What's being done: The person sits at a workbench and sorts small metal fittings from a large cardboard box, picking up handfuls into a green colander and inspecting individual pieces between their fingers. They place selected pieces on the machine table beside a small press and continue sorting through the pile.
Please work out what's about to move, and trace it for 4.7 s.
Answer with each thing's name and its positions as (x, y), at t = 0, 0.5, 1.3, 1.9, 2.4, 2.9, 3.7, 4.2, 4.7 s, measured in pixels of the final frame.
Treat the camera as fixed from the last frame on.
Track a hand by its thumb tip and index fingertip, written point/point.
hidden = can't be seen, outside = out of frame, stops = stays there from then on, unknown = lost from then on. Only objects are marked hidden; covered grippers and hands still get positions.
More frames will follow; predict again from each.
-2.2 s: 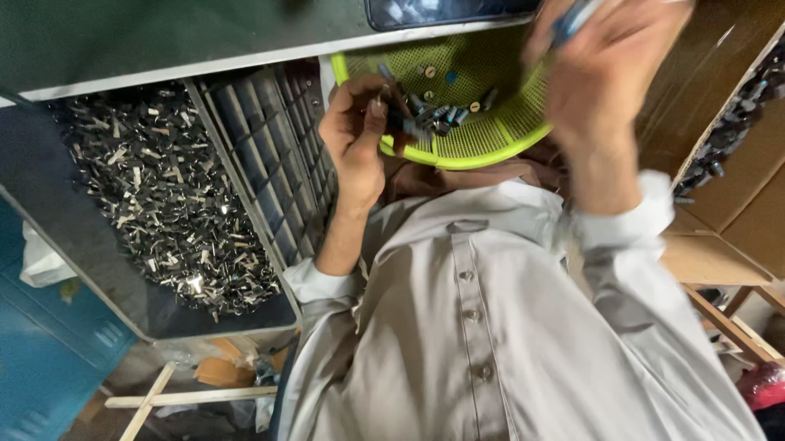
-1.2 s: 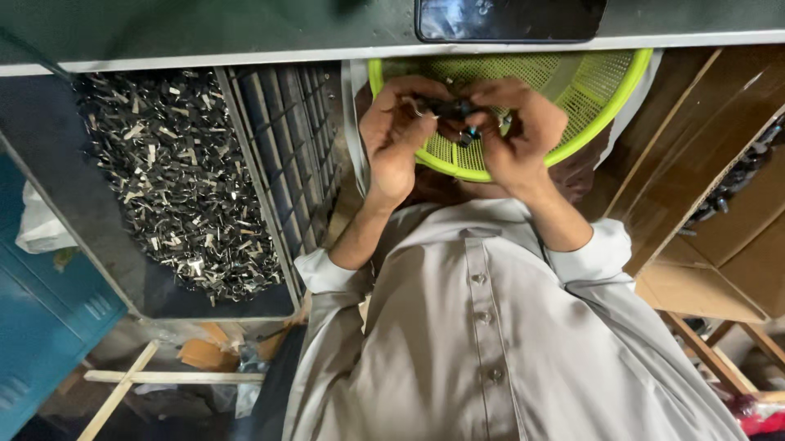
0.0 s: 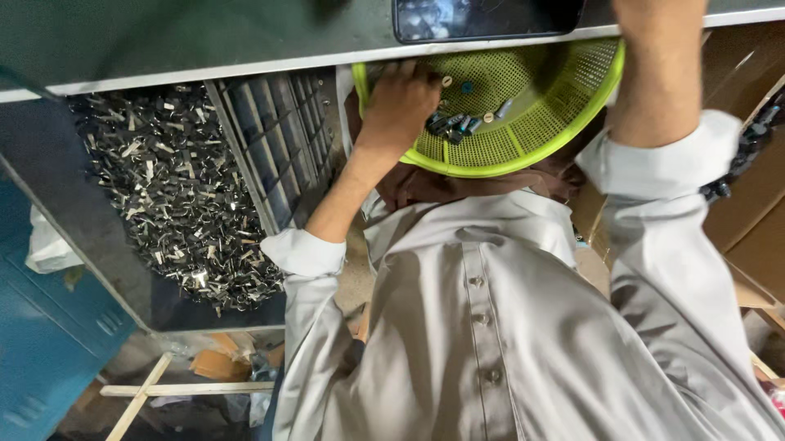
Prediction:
small grey and blue fitting: hidden hidden (480, 119) (531, 71) hidden hidden hidden hidden hidden
small grey and blue fitting: hidden hidden hidden hidden hidden (456, 139) (476, 122) outside hidden
left hand: (424, 98)/(427, 92) (403, 126)/(407, 121) (443, 131)/(451, 121) (394, 195)/(397, 165) (453, 152)/(437, 130) (445, 140)/(450, 127) (445, 135)/(451, 117) (415, 107)/(417, 97) (414, 131)/(423, 142)

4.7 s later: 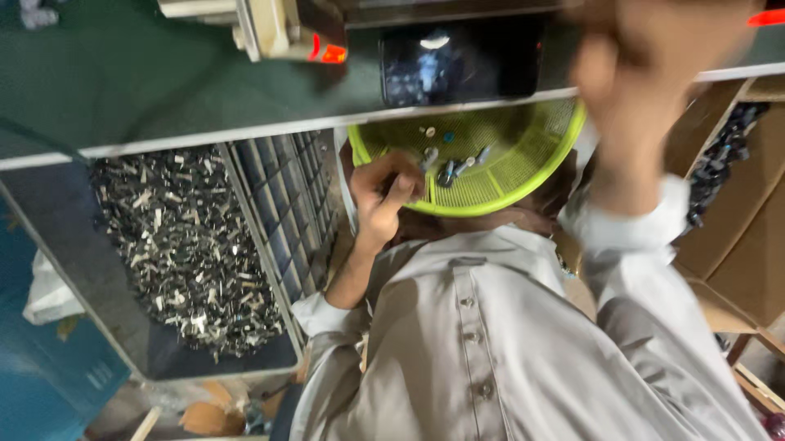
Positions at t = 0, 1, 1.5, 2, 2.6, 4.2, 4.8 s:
small grey and blue fitting: (427, 159) (484, 146) hidden hidden hidden hidden hidden
small grey and blue fitting: hidden hidden hidden (454, 180) (464, 163) hidden hidden
left hand: (404, 179)/(413, 188) (233, 243)/(238, 252) (439, 180)/(440, 177) (448, 190)/(440, 180) (451, 178)/(443, 172) (454, 169)/(471, 138) (473, 168)/(480, 150)
right hand: (600, 29)/(584, 22) (494, 138)/(502, 132) unknown

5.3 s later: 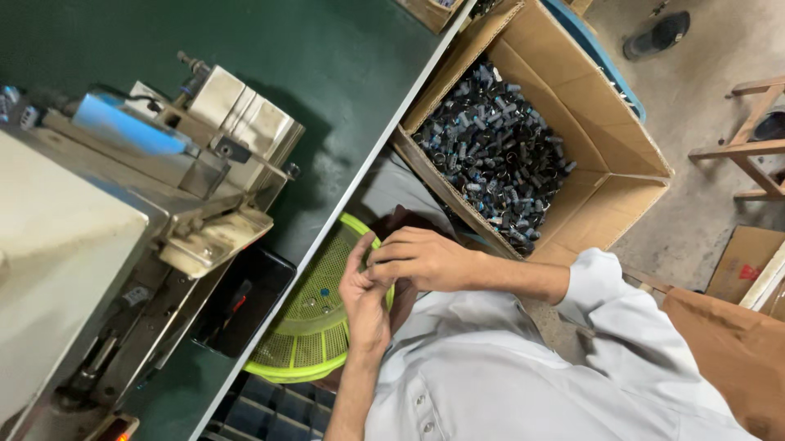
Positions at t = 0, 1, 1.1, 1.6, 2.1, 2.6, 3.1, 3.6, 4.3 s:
left hand: (390, 269)/(368, 234) (343, 304)/(318, 299) (325, 319)/(296, 320) (332, 301)/(321, 295) (343, 298)/(336, 287) (362, 291)/(359, 282) (462, 169)/(480, 109) (423, 171)/(473, 110) (419, 168)/(458, 126)
right hand: (402, 276)/(371, 269) (496, 107)/(496, 103) (505, 156)/(511, 151) (506, 182)/(512, 174) (398, 137)/(420, 99) (449, 202)/(462, 150) (450, 169)/(492, 117) (432, 185)/(469, 122) (425, 176)/(466, 117)

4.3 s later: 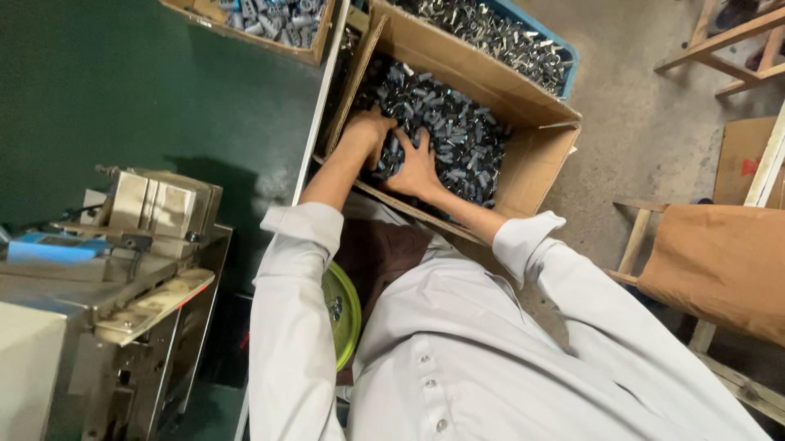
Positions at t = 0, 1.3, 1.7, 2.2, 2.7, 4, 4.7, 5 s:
green plastic colander: (341, 314) (341, 314) (341, 314) (341, 314) (341, 314) (341, 314) (327, 307) (339, 298)
first handful of metal fittings: (390, 149) (390, 149) (396, 140) (411, 132) (475, 111) (328, 322) (323, 298) (323, 298)
left hand: (369, 173)/(396, 123) (372, 167)/(371, 146) (382, 162)/(371, 137) (395, 172)/(387, 140) unknown
right hand: (375, 179)/(395, 115) (380, 178)/(389, 120) (381, 170)/(393, 121) (399, 161)/(403, 115) (467, 138)/(470, 98) (345, 326)/(292, 317) (378, 250)/(373, 233) (393, 244)/(385, 227)

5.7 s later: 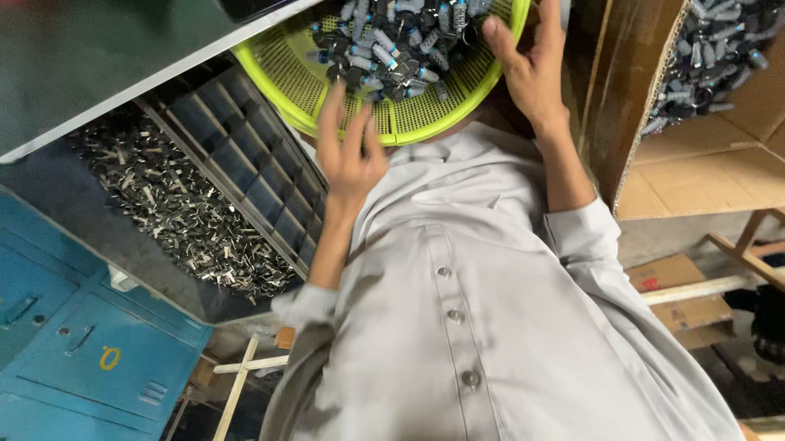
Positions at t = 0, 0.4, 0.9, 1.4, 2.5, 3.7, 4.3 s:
green plastic colander: (383, 61) (386, 45) stops
brown cloth: (491, 113) (440, 142) (410, 144) (527, 101) stops
second handful of metal fittings: hidden hidden hidden hidden (605, 116) (600, 81) (599, 73)
left hand: (368, 124)/(363, 111) (365, 169)/(352, 150) (311, 164)/(307, 153) (407, 94)/(423, 78) (591, 99)/(651, 60) (558, 73)/(633, 43) (558, 53)/(614, 41)
right hand: (494, 25)/(514, 1) (495, 147)/(483, 128) (478, 143)/(487, 115) (670, 90)/(694, 79) (567, 116)/(645, 102) (563, 77)/(632, 76) (568, 68)/(634, 69)

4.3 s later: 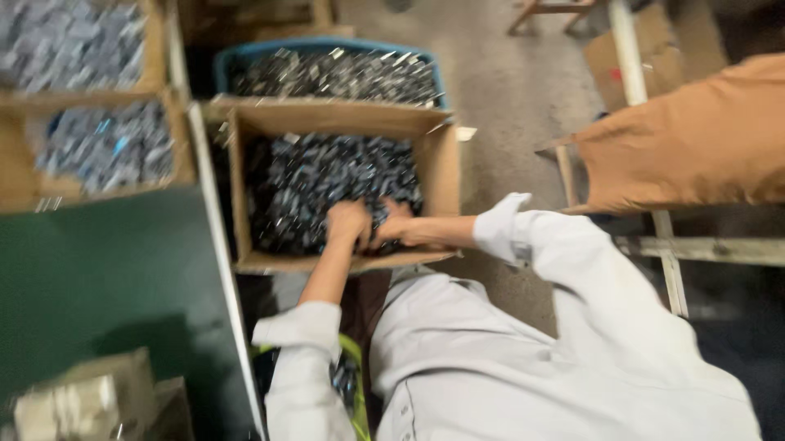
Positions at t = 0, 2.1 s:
second handful of metal fittings: (377, 218) (353, 241)
left hand: (359, 247)/(360, 205) (373, 297)/(314, 268)
right hand: (366, 249)/(378, 193) (366, 290)/(337, 219)

